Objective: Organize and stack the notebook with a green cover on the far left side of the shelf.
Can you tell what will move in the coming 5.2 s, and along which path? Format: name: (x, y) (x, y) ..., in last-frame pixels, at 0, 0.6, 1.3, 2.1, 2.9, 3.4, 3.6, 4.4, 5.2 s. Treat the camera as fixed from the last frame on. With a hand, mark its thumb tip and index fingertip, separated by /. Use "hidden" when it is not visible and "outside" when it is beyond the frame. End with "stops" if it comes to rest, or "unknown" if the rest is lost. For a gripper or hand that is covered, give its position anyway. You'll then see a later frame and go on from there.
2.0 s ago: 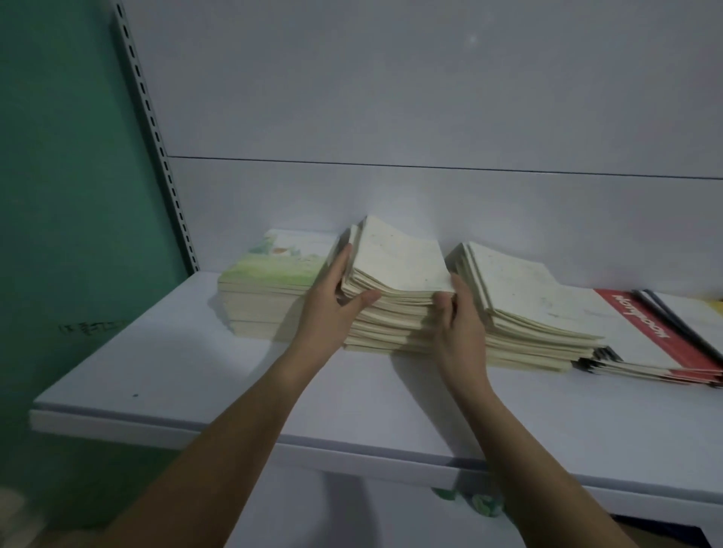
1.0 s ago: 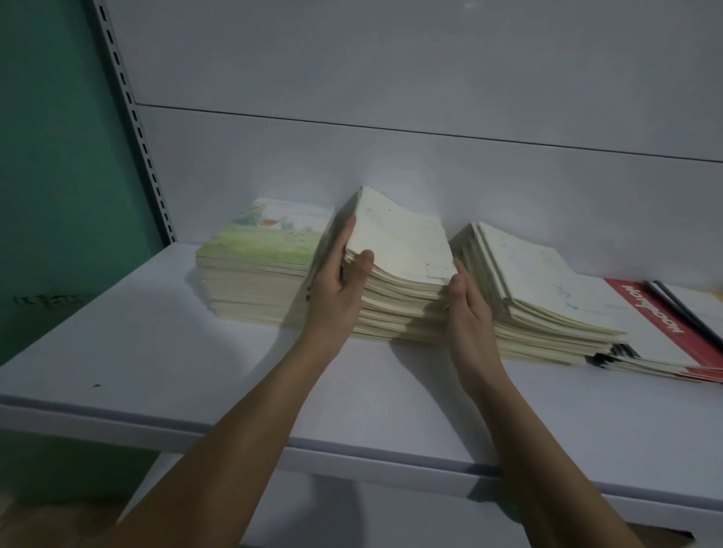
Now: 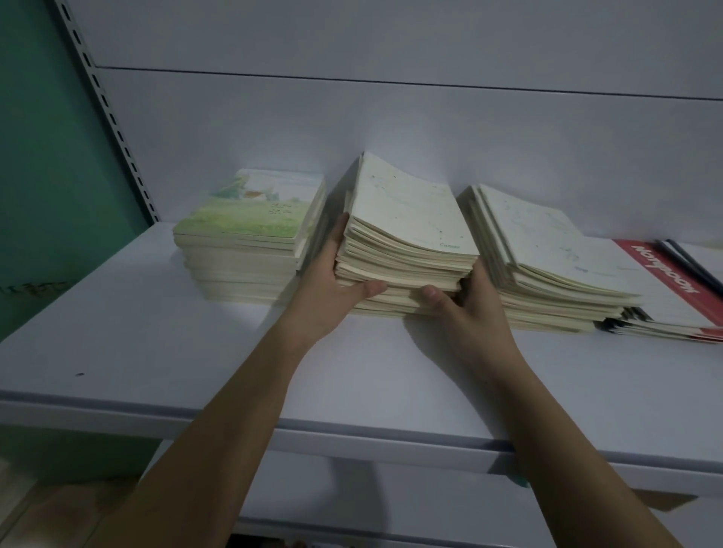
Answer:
left hand: (384, 285)/(354, 225) (354, 234)/(352, 223) (382, 277)/(346, 221) (383, 304)/(345, 230) (387, 308)/(344, 231) (378, 314)/(358, 243) (384, 263)/(369, 233) (463, 329)/(459, 281) (493, 232)/(482, 236)
right hand: (427, 292)/(435, 254) (444, 264)/(430, 251) (419, 307)/(426, 272) (434, 307)/(428, 284) (434, 307)/(429, 288) (440, 309)/(435, 296) (426, 291)/(427, 289) (635, 314)/(611, 288) (591, 235)/(568, 247)

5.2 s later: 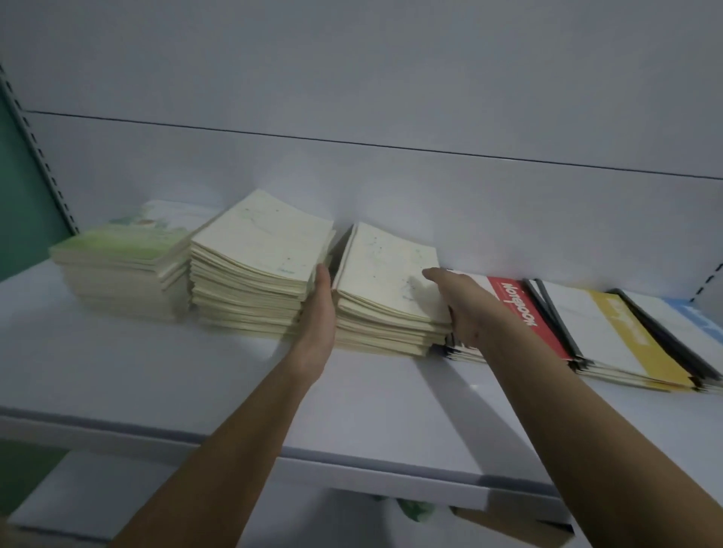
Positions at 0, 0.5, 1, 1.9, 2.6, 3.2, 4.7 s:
left hand: (323, 262)/(336, 267) (320, 272)/(318, 271) (366, 287)/(329, 260) (349, 316)/(370, 248) (352, 328)/(387, 259) (364, 367)/(392, 285) (342, 308)/(320, 264)
right hand: (419, 269)/(419, 280) (416, 270)/(419, 279) (437, 272)/(416, 284) (415, 329)/(423, 271) (424, 340)/(436, 269) (414, 344)/(426, 272) (465, 280)/(469, 272)

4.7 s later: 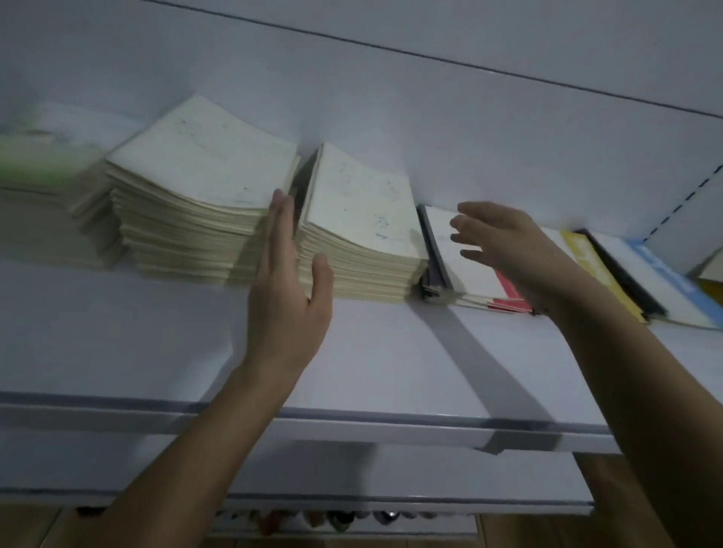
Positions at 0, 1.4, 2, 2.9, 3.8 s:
stack of red-striped notebooks: (472, 262) (484, 257) (510, 219) (538, 256) (460, 247)
left hand: (316, 250)/(288, 196) (466, 243)/(444, 241) (492, 222)/(468, 200) (533, 235)/(498, 225) (460, 300)/(462, 258)
right hand: (455, 219)/(456, 208) (514, 250)/(519, 257) (549, 209)/(547, 222) (546, 259)/(548, 245) (481, 231)/(481, 245)

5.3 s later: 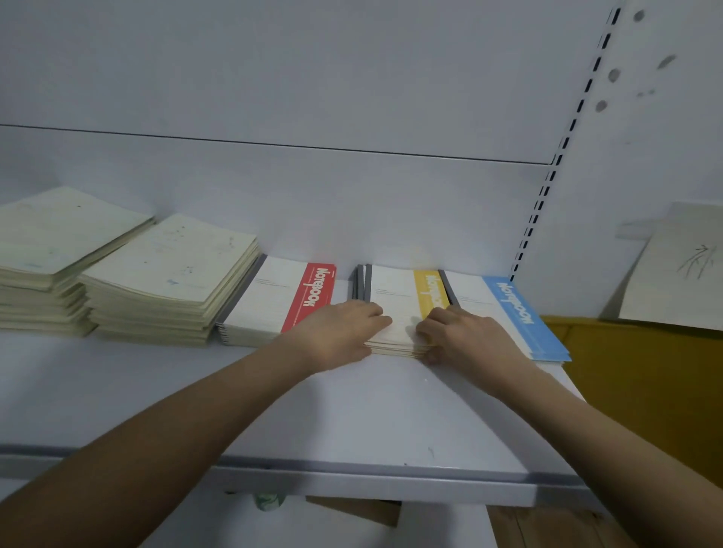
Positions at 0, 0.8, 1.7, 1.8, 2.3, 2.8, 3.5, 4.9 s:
stack of yellow-striped notebooks: (399, 305) (411, 305) (389, 312) (388, 312) (383, 308) stops
stack of blue-striped notebooks: (503, 314) (503, 314) (503, 314) (503, 314) (503, 314) (503, 314) (503, 317) (486, 314)
left hand: (370, 342)/(387, 317) (377, 288)/(375, 286) (375, 275)/(373, 280) (394, 281)/(373, 279) (371, 347)/(390, 291) (363, 343)/(381, 307) (500, 280)/(477, 293) (477, 354)/(471, 315)
right hand: (423, 350)/(424, 335) (448, 315)/(450, 319) (405, 272)/(418, 293) (402, 287)/(420, 292) (410, 356)/(405, 297) (395, 288)/(411, 296) (521, 290)/(519, 307) (506, 317)/(517, 299)

